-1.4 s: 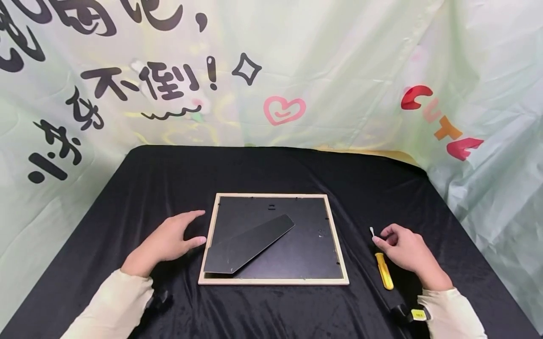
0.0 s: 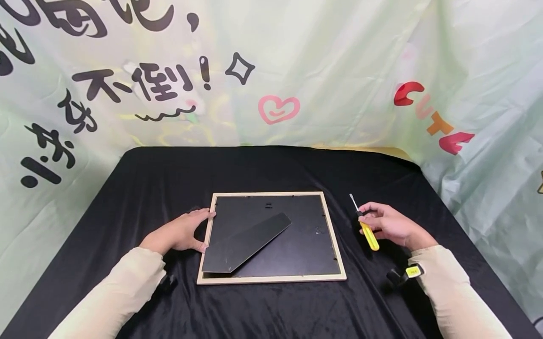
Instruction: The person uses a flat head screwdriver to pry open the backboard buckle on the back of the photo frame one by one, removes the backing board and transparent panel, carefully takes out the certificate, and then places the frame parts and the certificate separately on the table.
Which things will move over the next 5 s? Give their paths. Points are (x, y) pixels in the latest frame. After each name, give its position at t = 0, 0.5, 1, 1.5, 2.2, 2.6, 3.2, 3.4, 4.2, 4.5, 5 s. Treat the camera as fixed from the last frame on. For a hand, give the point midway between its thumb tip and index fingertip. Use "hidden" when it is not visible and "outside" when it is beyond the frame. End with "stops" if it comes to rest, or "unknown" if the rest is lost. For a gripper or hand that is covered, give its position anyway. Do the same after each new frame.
yellow-handled flathead screwdriver: (366, 229) (357, 220) (344, 214) (334, 210) (323, 205) (309, 195) (305, 197) (304, 197) stops
right hand: (364, 219) (355, 209) (342, 204) (331, 201) (316, 201) (313, 200) stops

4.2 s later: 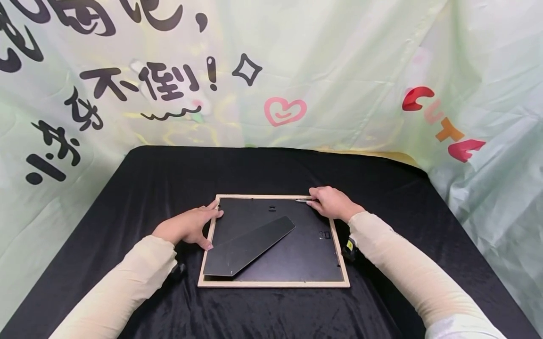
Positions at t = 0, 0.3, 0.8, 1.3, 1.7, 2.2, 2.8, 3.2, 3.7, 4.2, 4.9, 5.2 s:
yellow-handled flathead screwdriver: (308, 201) (307, 201) (306, 199) (305, 198) (307, 197) (314, 198) (278, 197) (266, 198) (261, 200) stops
right hand: (318, 204) (318, 203) (317, 202) (318, 201) (317, 200) (307, 200) (286, 201) (276, 203) (271, 203) stops

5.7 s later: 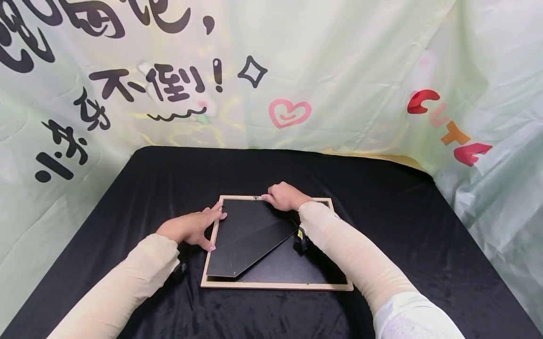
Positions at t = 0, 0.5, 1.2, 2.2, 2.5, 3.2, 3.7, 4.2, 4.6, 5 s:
yellow-handled flathead screwdriver: (261, 199) (262, 198) (279, 200) (264, 211) (260, 211) (252, 210) stops
right hand: (272, 201) (272, 201) (272, 200) (254, 212) (250, 212) (242, 212) stops

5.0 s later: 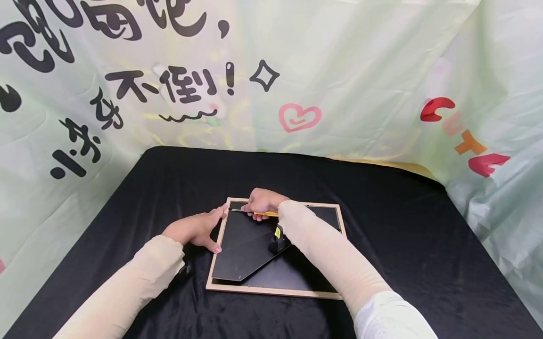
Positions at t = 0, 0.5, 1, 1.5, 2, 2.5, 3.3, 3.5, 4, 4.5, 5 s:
yellow-handled flathead screwdriver: (261, 213) (260, 213) (262, 214) (260, 214) (260, 214) (260, 214) (260, 214) (260, 214) (260, 214) (268, 214) (296, 211)
left hand: (228, 227) (228, 228) (228, 228) (226, 229) (227, 228) (227, 229) (226, 228) (226, 228) (227, 228) (230, 211) (231, 210)
right hand: (250, 214) (249, 213) (250, 213) (249, 214) (249, 214) (248, 213) (249, 214) (248, 213) (248, 214) (252, 212) (282, 208)

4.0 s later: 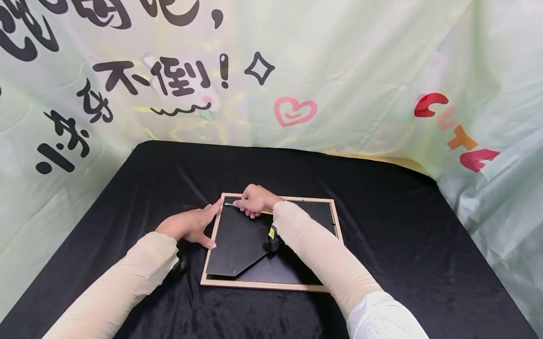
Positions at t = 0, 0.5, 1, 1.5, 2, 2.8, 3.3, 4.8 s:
yellow-handled flathead screwdriver: (255, 210) (263, 210) (291, 206) (329, 214) (348, 227) (348, 240) (340, 230) (356, 240)
left hand: (222, 224) (224, 207) (225, 206) (224, 205) (224, 204) (230, 201) (231, 207) (231, 208)
right hand: (243, 209) (247, 208) (278, 204) (315, 209) (338, 221) (348, 237) (349, 238) (344, 226)

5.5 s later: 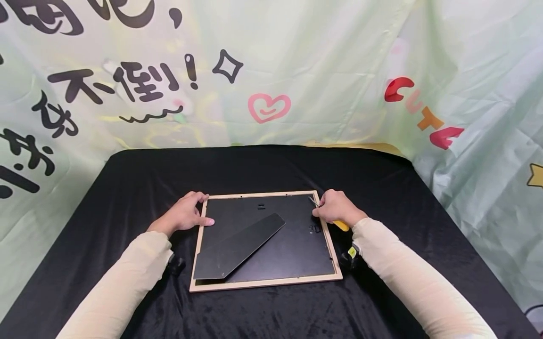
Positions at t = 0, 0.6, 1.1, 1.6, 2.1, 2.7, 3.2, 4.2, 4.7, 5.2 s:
yellow-handled flathead screwdriver: (334, 220) (335, 218) (346, 219) (342, 224) (333, 213) (326, 195) (329, 201) (323, 215) (344, 253) (343, 257)
wooden photo frame with black backing: (264, 238) (264, 239) (263, 238) (263, 239) (264, 228) (261, 210) stops
left hand: (213, 211) (214, 210) (213, 209) (207, 221) (210, 209) (211, 200) (211, 210) (205, 217) stops
right hand: (324, 216) (325, 213) (331, 212) (335, 226) (333, 218) (324, 200) (324, 201) (333, 221) (333, 239) (333, 242)

